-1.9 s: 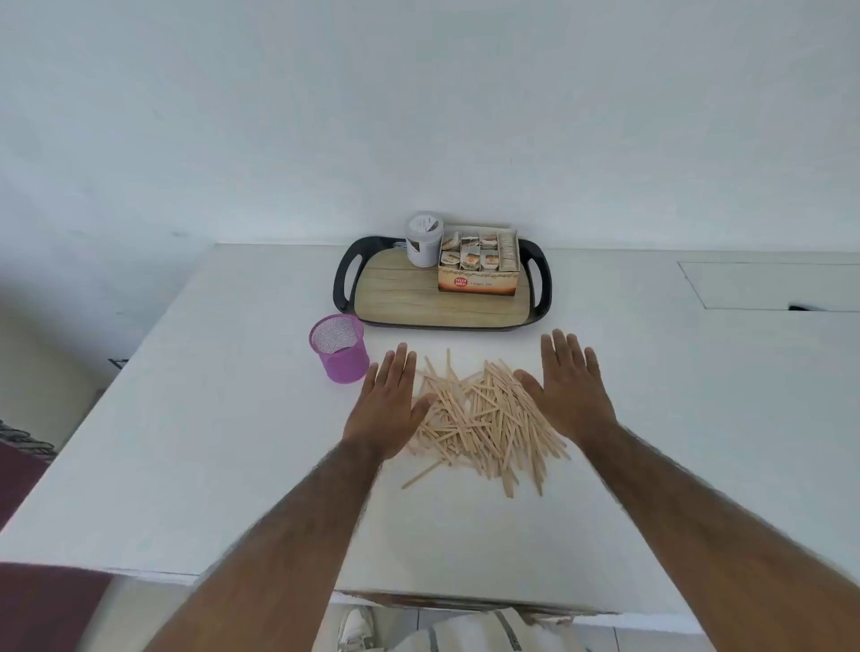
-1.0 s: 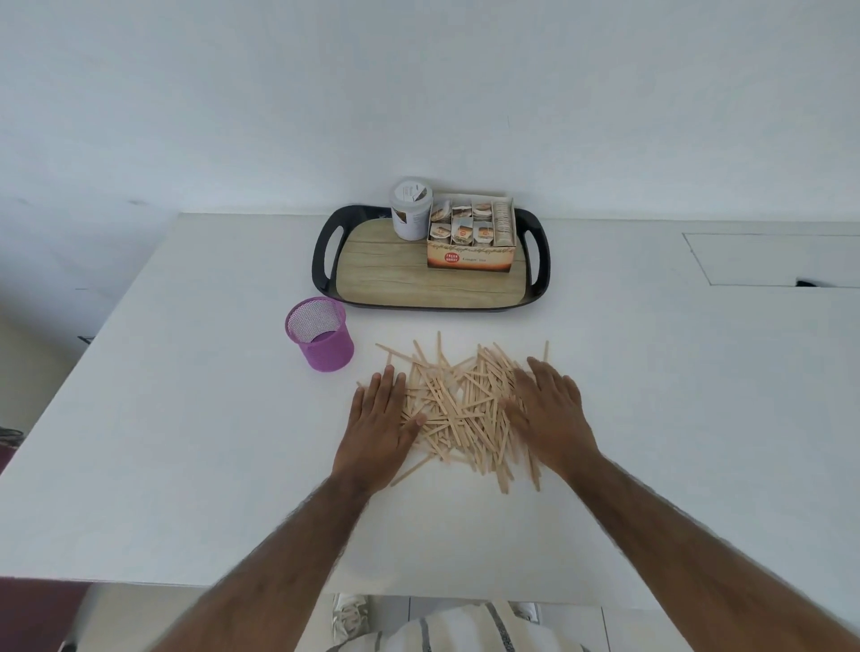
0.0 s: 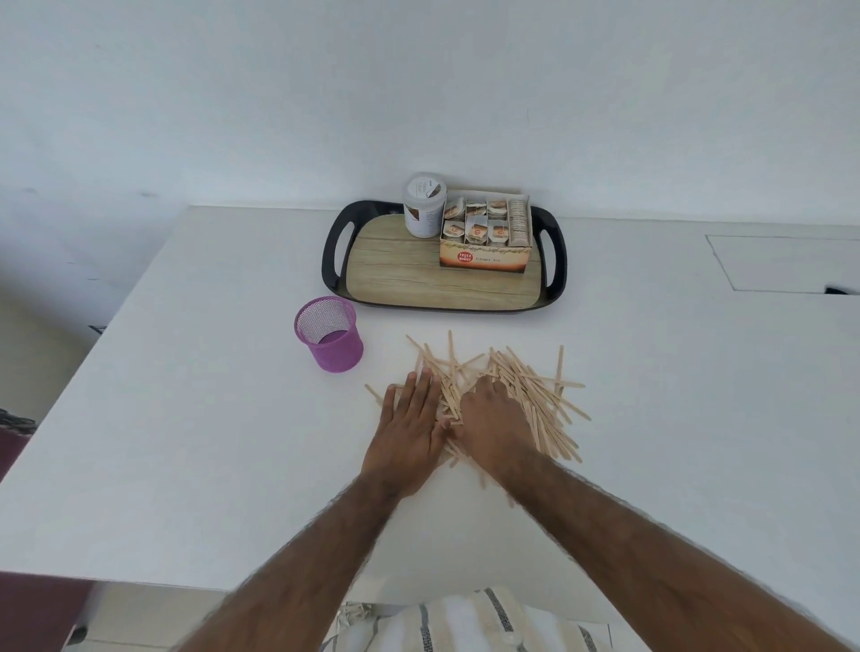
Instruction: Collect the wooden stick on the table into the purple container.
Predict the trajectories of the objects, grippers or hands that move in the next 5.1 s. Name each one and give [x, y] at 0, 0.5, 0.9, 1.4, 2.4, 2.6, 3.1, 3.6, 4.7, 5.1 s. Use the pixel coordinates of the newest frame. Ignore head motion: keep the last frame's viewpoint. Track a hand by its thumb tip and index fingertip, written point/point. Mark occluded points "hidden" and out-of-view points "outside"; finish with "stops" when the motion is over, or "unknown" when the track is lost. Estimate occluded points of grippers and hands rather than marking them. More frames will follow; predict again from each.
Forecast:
bunch of wooden sticks: [454, 407] [463, 402] [455, 380] [446, 374] [442, 356] [442, 345] [449, 356] [464, 344] [463, 348] [452, 358]
left hand: [441, 417]/[433, 377] [427, 401]/[422, 366] [426, 368]/[433, 350] [427, 358]/[434, 340] [424, 335]/[447, 336] [416, 319]/[445, 323] [423, 308]/[467, 326] [422, 337]/[460, 329] [435, 327]/[443, 366] [424, 330]/[434, 373]
right hand: [452, 417]/[470, 402] [483, 403]/[482, 404] [473, 386]/[476, 397] [454, 389]/[455, 391] [447, 363]/[439, 372] [450, 352]/[457, 372] [438, 361]/[442, 361] [436, 299]/[448, 332] [483, 310]/[479, 335] [473, 345]/[468, 342]

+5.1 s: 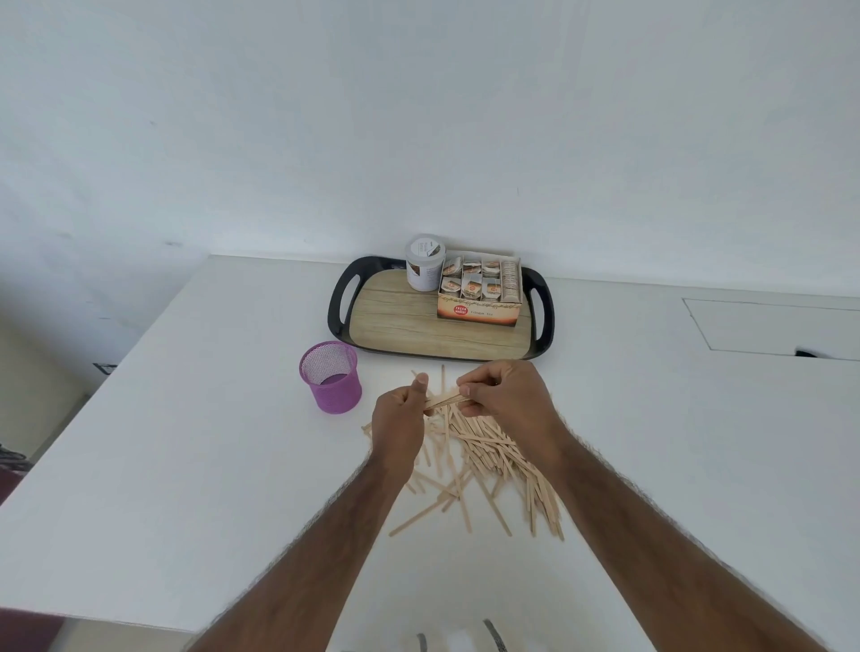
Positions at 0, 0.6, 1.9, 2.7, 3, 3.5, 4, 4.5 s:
bunch of wooden sticks: [445, 401] [392, 375] [340, 370] stops
bunch of wooden sticks: hidden hidden hidden hidden hidden [470, 432] [470, 425] [477, 411]
left hand: [420, 374]/[427, 414] [341, 450]/[328, 429] [374, 456]/[365, 425] [464, 465]/[461, 424] [457, 460]/[455, 419] [463, 456]/[453, 409] [430, 426]/[435, 393] [440, 394]/[441, 381]
right hand: [464, 388]/[460, 386] [424, 369]/[414, 366] [530, 433]/[538, 427] [517, 448]/[513, 443] [504, 442]/[510, 441] [468, 450]/[488, 432] [500, 440]/[499, 450] [500, 426]/[504, 435]

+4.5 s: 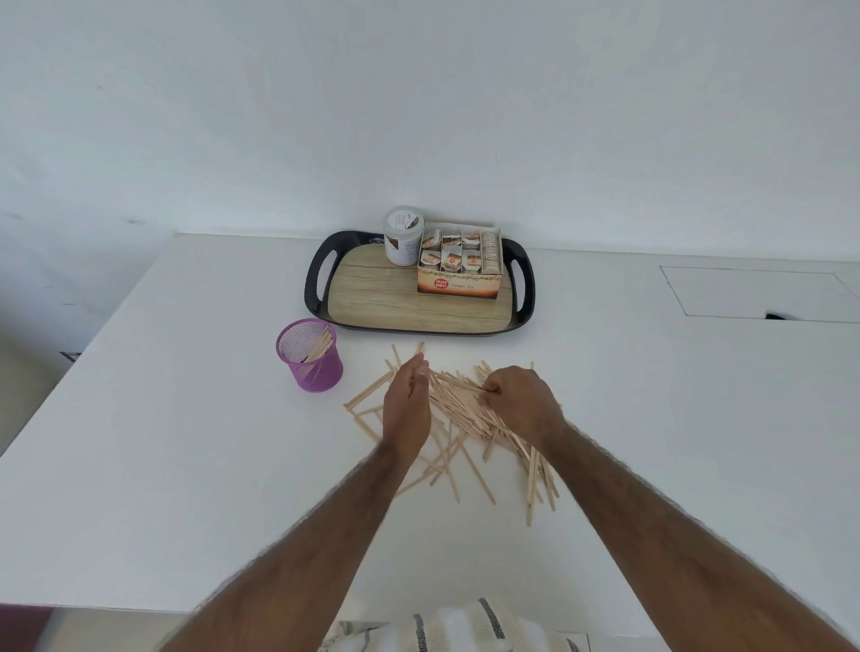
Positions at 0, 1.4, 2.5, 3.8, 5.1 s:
bunch of wooden sticks: [460, 383] [429, 367] [443, 365] [464, 338] [425, 372]
left hand: [421, 368]/[423, 355] [415, 364]/[417, 349] [410, 320]/[453, 330] [440, 326]/[444, 357] [374, 356]/[399, 379]
right hand: [482, 397]/[487, 406] [447, 395]/[446, 365] [440, 365]/[460, 375] [488, 282]/[464, 298] [458, 359]/[457, 354]

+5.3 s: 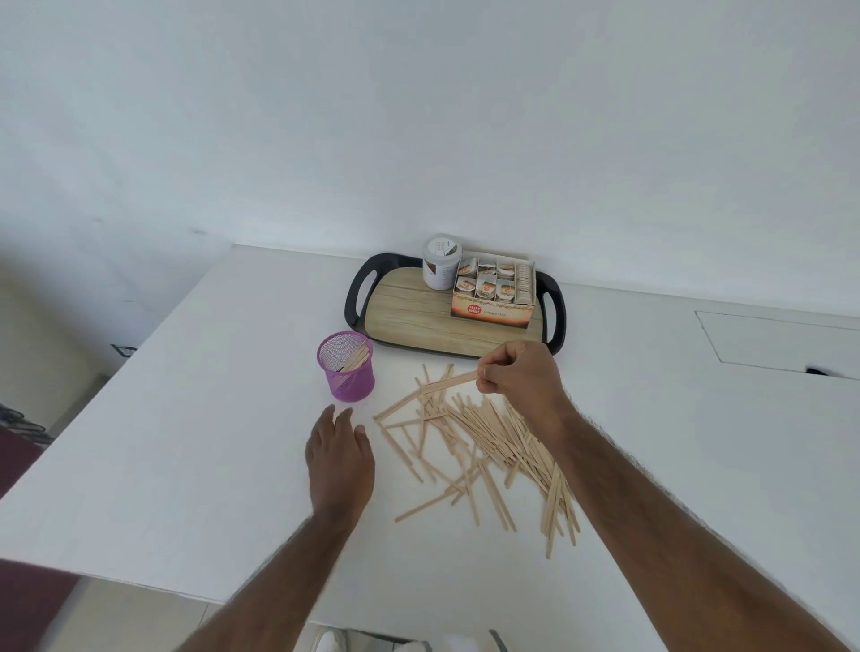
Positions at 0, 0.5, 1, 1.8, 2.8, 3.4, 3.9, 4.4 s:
bunch of wooden sticks: [450, 383] [357, 347] [353, 355] [360, 357] stops
bunch of wooden sticks: hidden hidden hidden [504, 430] [490, 427] [500, 419] [494, 395] [476, 394]
left hand: [355, 430]/[348, 416] [358, 443]/[334, 415] [352, 443]/[335, 415] [448, 463]/[427, 420] [461, 461]/[446, 419] [460, 460]/[445, 419] [460, 383]/[458, 381] [462, 382]/[476, 379]
right hand: [485, 373]/[484, 370] [390, 324]/[375, 331] [362, 327]/[365, 328] [510, 436]/[534, 432] [509, 440]/[514, 430] [540, 421]/[532, 424] [522, 404]/[522, 411] [492, 402]/[480, 386]

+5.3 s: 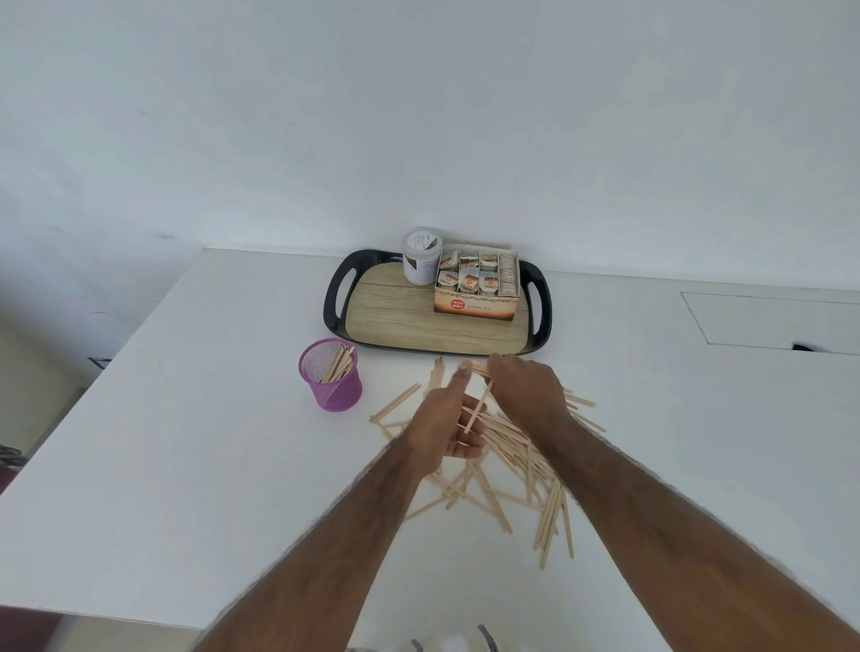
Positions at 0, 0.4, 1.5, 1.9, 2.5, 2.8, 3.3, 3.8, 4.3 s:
bunch of wooden sticks: [484, 376] [515, 361] [489, 337] [474, 349] [491, 344] [481, 345] [475, 356] [472, 364] [463, 368]
left hand: [474, 376]/[487, 416] [444, 388]/[461, 402] [431, 341]/[479, 326] [432, 339]/[467, 317] [475, 337]/[476, 371] [451, 338]/[460, 364] [453, 341]/[448, 369] [448, 346]/[448, 318] [446, 345]/[474, 351]
right hand: [499, 374]/[501, 377] [494, 358]/[504, 380] [484, 285]/[480, 304] [469, 298]/[475, 324] [482, 312]/[464, 337] [520, 297]/[493, 315] [496, 339]/[492, 356] [480, 333]/[500, 363] [481, 335]/[496, 372]

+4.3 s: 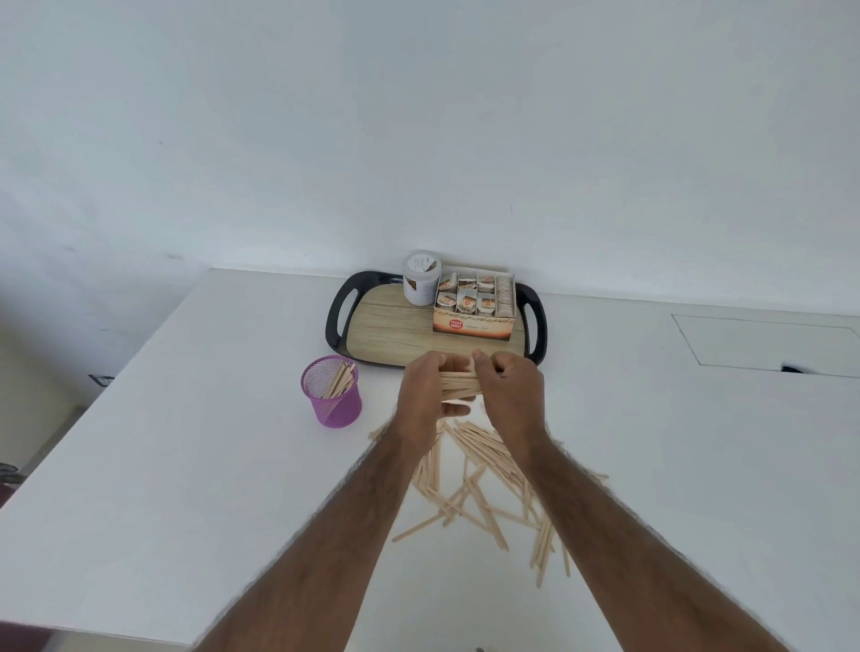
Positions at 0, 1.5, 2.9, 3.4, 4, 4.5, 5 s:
bunch of wooden sticks: [461, 384] [414, 391] [341, 378] stops
bunch of wooden sticks: hidden hidden [501, 450] [501, 450] [494, 443] [485, 439] [483, 422]
left hand: [444, 362]/[471, 368] [363, 418]/[377, 433] [372, 473]/[350, 438] [491, 495]/[475, 446] [474, 468]/[479, 435] [446, 449]/[455, 413] [450, 404]/[457, 399]
right hand: [478, 352]/[492, 387] [435, 380]/[430, 373] [484, 403]/[484, 394] [535, 480]/[537, 463] [502, 466]/[516, 448] [513, 449]/[512, 444] [504, 427]/[503, 432]

